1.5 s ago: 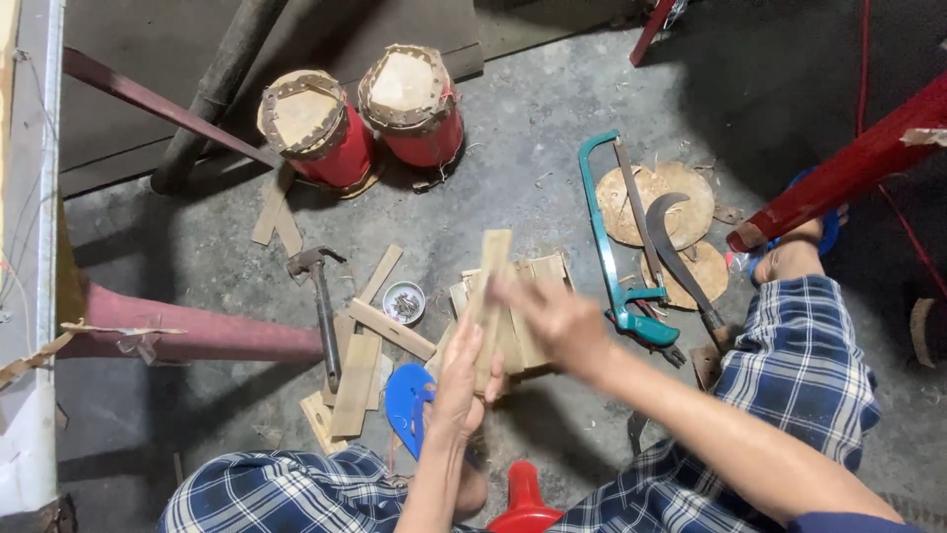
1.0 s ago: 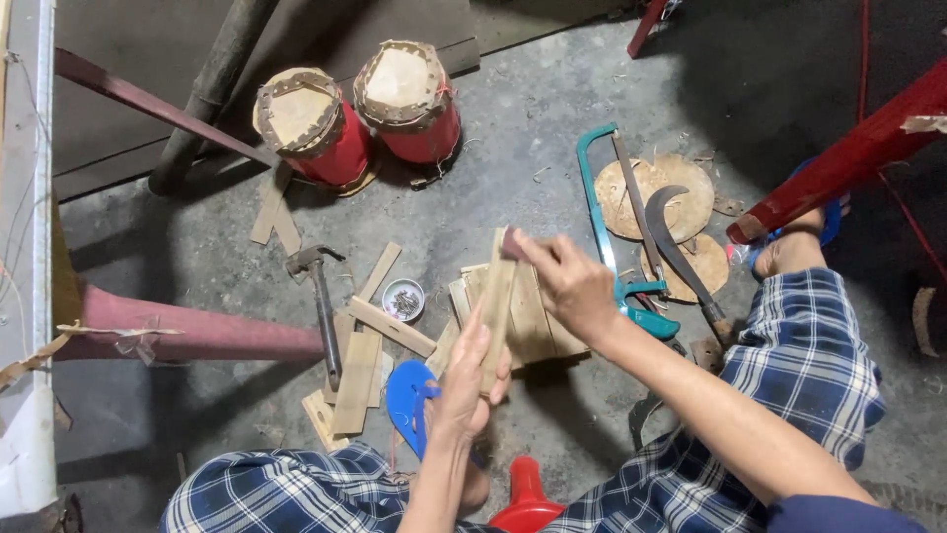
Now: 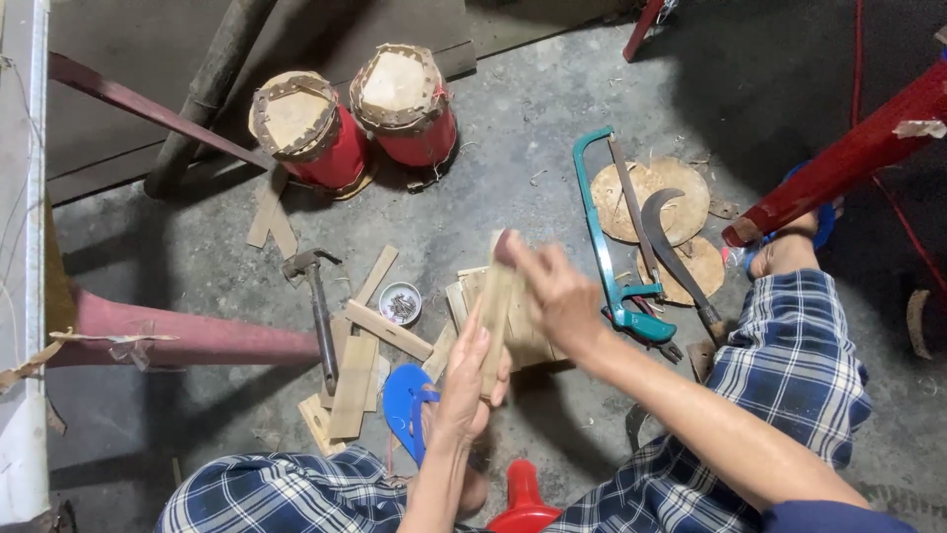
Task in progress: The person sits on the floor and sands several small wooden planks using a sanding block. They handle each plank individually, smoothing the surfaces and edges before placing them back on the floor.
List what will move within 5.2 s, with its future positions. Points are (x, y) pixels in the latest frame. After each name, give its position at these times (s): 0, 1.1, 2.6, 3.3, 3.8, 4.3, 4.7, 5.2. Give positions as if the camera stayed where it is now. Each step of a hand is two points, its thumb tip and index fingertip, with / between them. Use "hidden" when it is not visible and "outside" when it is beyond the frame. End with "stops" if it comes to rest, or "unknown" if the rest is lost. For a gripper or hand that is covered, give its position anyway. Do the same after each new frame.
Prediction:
dark red sanding block: (506, 247) (493, 271) (549, 230) (527, 246) (505, 252) (500, 260) (488, 283) (497, 268)
left hand: (484, 330)/(481, 295) (474, 326)/(474, 292) (494, 330)/(500, 294) (503, 346)/(488, 294) (505, 346)/(489, 301) (510, 343)/(489, 292) (512, 341)/(490, 292) (522, 350)/(497, 288)
right hand: (531, 272)/(507, 242) (520, 285)/(489, 263) (536, 241)/(539, 214) (528, 263)/(548, 205) (519, 264)/(509, 236) (514, 273)/(507, 252) (508, 301)/(500, 276) (525, 282)/(507, 261)

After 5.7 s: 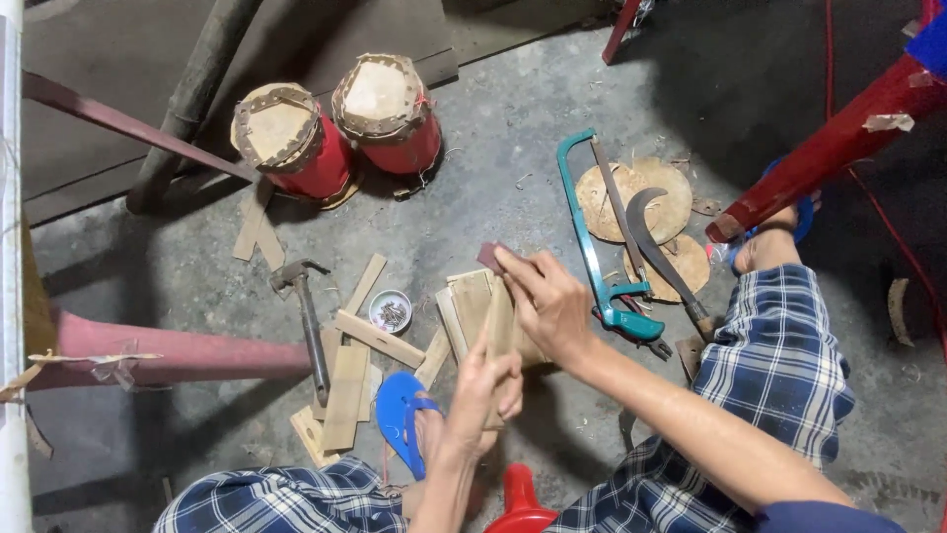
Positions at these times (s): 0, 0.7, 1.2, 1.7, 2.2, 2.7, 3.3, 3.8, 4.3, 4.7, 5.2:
dark red sanding block: (490, 256) (465, 303) (467, 293) (489, 250) (494, 244) (493, 248) (495, 245) (501, 241) (494, 246) (486, 267) (492, 252)
narrow wooden plank: (499, 333) (472, 322) (475, 321) (498, 334) (497, 336) (499, 334) (499, 336) (503, 334) (501, 338) (492, 331) (495, 334)
left hand: (520, 362)/(491, 302) (493, 344)/(475, 292) (496, 345)/(481, 294) (514, 352)/(501, 301) (518, 355)/(501, 302) (518, 355)/(501, 301) (519, 357)/(505, 302) (520, 355)/(504, 300) (521, 357)/(507, 301) (506, 349)/(491, 296) (511, 353)/(500, 300)
right hand: (511, 274)/(502, 250) (481, 318)/(471, 293) (486, 323)/(468, 293) (510, 269)/(495, 249) (513, 264)/(501, 243) (513, 270)/(497, 249) (519, 267)/(504, 246) (522, 260)/(507, 238) (516, 266)/(500, 247) (510, 293)/(490, 272) (513, 277)/(496, 256)

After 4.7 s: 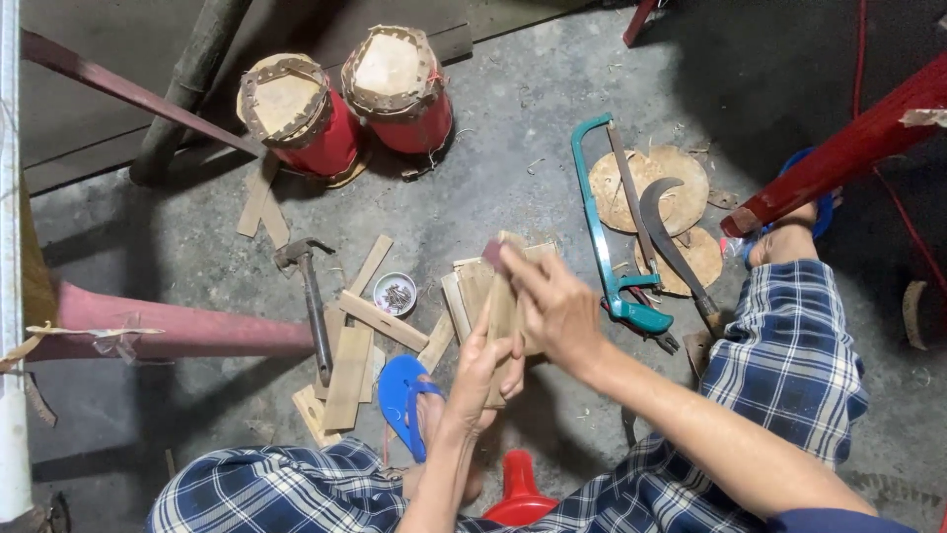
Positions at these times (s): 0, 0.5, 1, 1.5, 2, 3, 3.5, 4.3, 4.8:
dark red sanding block: (496, 253) (502, 238) (504, 231) (531, 215) (497, 246) (543, 199) (557, 174) (551, 188) (537, 193)
narrow wooden plank: (503, 318) (505, 323) (507, 327) (492, 325) (473, 319) (401, 345) stops
wide wooden plank: (348, 378) (348, 378) (348, 378) (348, 378) (348, 378) (348, 378) (360, 357) (469, 318) (471, 328)
left hand: (513, 337)/(499, 282) (517, 341)/(508, 287) (520, 343)/(510, 288) (504, 334)/(498, 283) (480, 319)/(472, 286) (446, 324)/(428, 322) (366, 373)/(319, 369) (473, 320)/(470, 312) (475, 330)/(470, 322)
right hand: (518, 281)/(499, 258) (522, 265)/(507, 242) (528, 254)/(510, 229) (549, 236)/(533, 209) (516, 254)/(495, 239) (556, 205)/(546, 183) (567, 176)/(562, 156) (562, 193)/(558, 168) (549, 197)/(544, 172)

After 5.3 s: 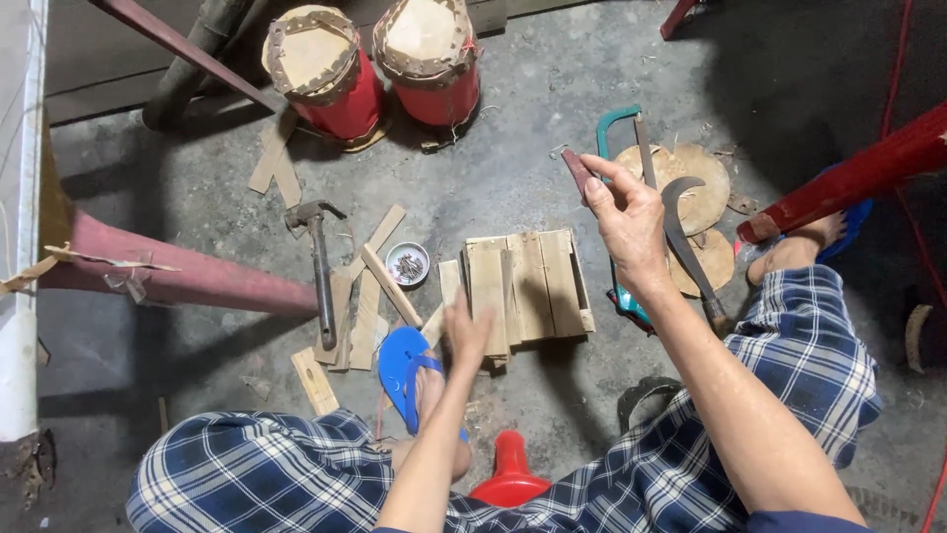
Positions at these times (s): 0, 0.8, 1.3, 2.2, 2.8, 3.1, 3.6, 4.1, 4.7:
dark red sanding block: (577, 172) (581, 174) (582, 171) (574, 170) (566, 176) (518, 219) (510, 241) (553, 172) (557, 151)
wide wooden plank with diagonal grain: (365, 320) (365, 320) (345, 296) (490, 301) (491, 260) (487, 232) (563, 158) (608, 153) (623, 117)
left hand: (493, 310)/(465, 290) (382, 332)/(356, 322) (359, 315)/(358, 315) (483, 309)/(483, 303) (479, 264)/(482, 256) (471, 237)/(468, 217) (478, 207)/(451, 177) (513, 218)/(498, 177) (526, 238)/(505, 197)
right hand: (589, 177)/(586, 156) (590, 179)/(589, 156) (593, 177)/(592, 154) (588, 178)/(586, 155) (581, 181)/(575, 159) (521, 228)/(508, 205) (519, 258)/(513, 232) (556, 194)/(553, 163) (572, 179)/(573, 146)

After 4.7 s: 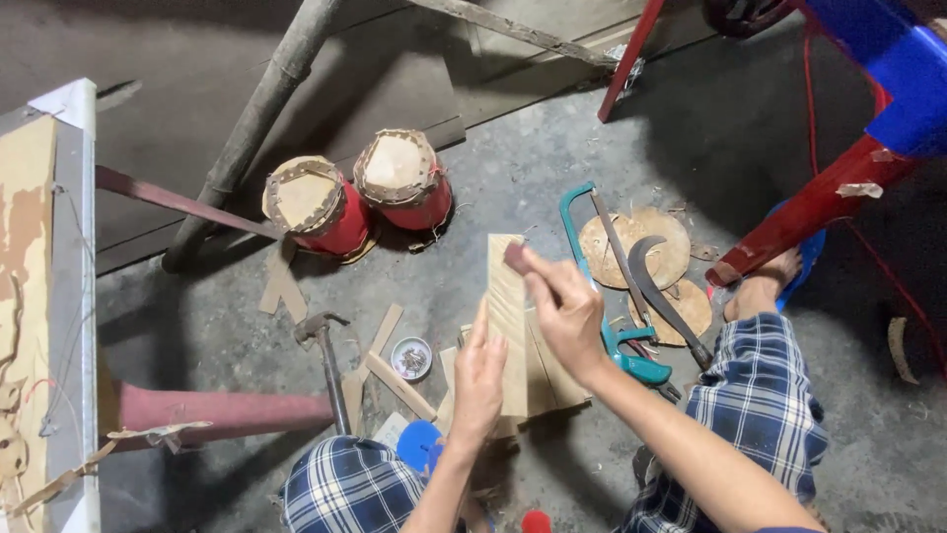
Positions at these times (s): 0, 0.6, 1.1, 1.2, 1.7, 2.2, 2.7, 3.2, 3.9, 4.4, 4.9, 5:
dark red sanding block: (516, 258) (511, 277) (514, 277) (501, 301) (493, 319) (502, 295) (511, 273) (515, 267) (504, 278) (502, 282) (491, 300) (510, 262)
wide wooden plank with diagonal grain: (507, 323) (505, 320) (506, 323) (495, 320) (483, 312) (493, 315) (497, 321) (499, 323) (493, 323) (492, 321) (483, 316) (499, 324)
left hand: (503, 335)/(481, 298) (496, 332)/(477, 291) (494, 334)/(480, 294) (490, 332)/(470, 291) (471, 321)/(460, 287) (475, 324)/(469, 291) (481, 325)/(477, 289) (483, 325)/(480, 290) (480, 324)/(477, 292) (477, 324)/(474, 293) (469, 320)/(464, 289) (484, 328)/(482, 297)
right hand: (534, 277)/(528, 252) (525, 297)/(520, 273) (527, 295)/(518, 274) (517, 317)/(508, 298) (507, 336)/(497, 316) (524, 315)/(509, 297) (530, 294)/(520, 273) (535, 288)/(523, 266) (526, 298)/(513, 280) (526, 300)/(511, 283) (511, 316)/(498, 298) (534, 279)/(518, 261)

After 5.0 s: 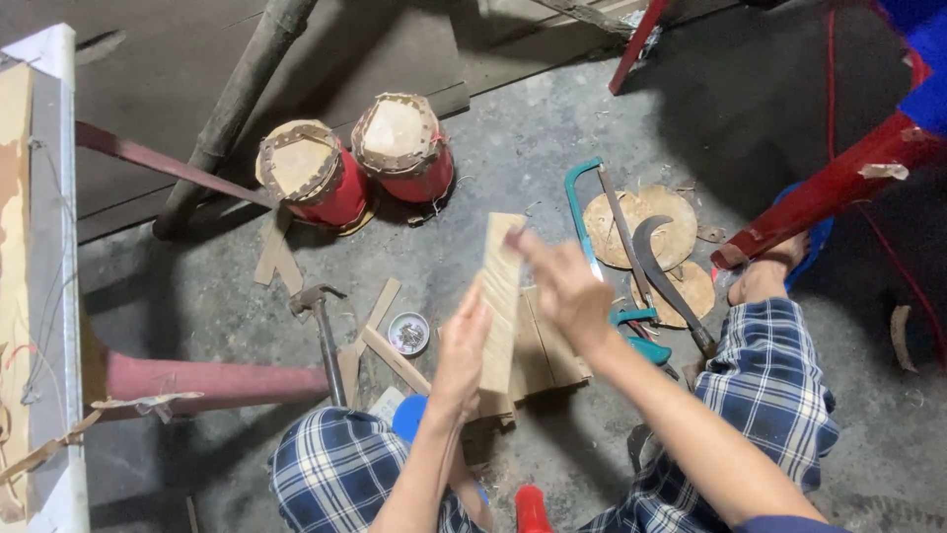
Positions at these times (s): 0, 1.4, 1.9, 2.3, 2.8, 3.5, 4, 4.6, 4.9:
dark red sanding block: (513, 238) (499, 283) (486, 322) (497, 289) (477, 341) (481, 337) (574, 222) (537, 238) (546, 230)
wide wooden plank with diagonal grain: (500, 302) (492, 289) (472, 281) (489, 291) (459, 276) (459, 279) (525, 316) stops
left hand: (486, 306)/(484, 274) (475, 294)/(468, 263) (454, 289)/(447, 260) (475, 296)/(467, 266) (448, 285)/(436, 253) (449, 287)/(440, 258) (518, 313)/(550, 294) (537, 343)/(526, 288) (537, 348)/(530, 291)
right hand: (538, 257)/(522, 238) (521, 295)/(502, 275) (507, 335)/(489, 318) (518, 305)/(500, 287) (502, 356)/(483, 338) (502, 349)/(486, 331) (551, 239)/(548, 233) (551, 249)/(537, 226) (558, 242)/(550, 219)

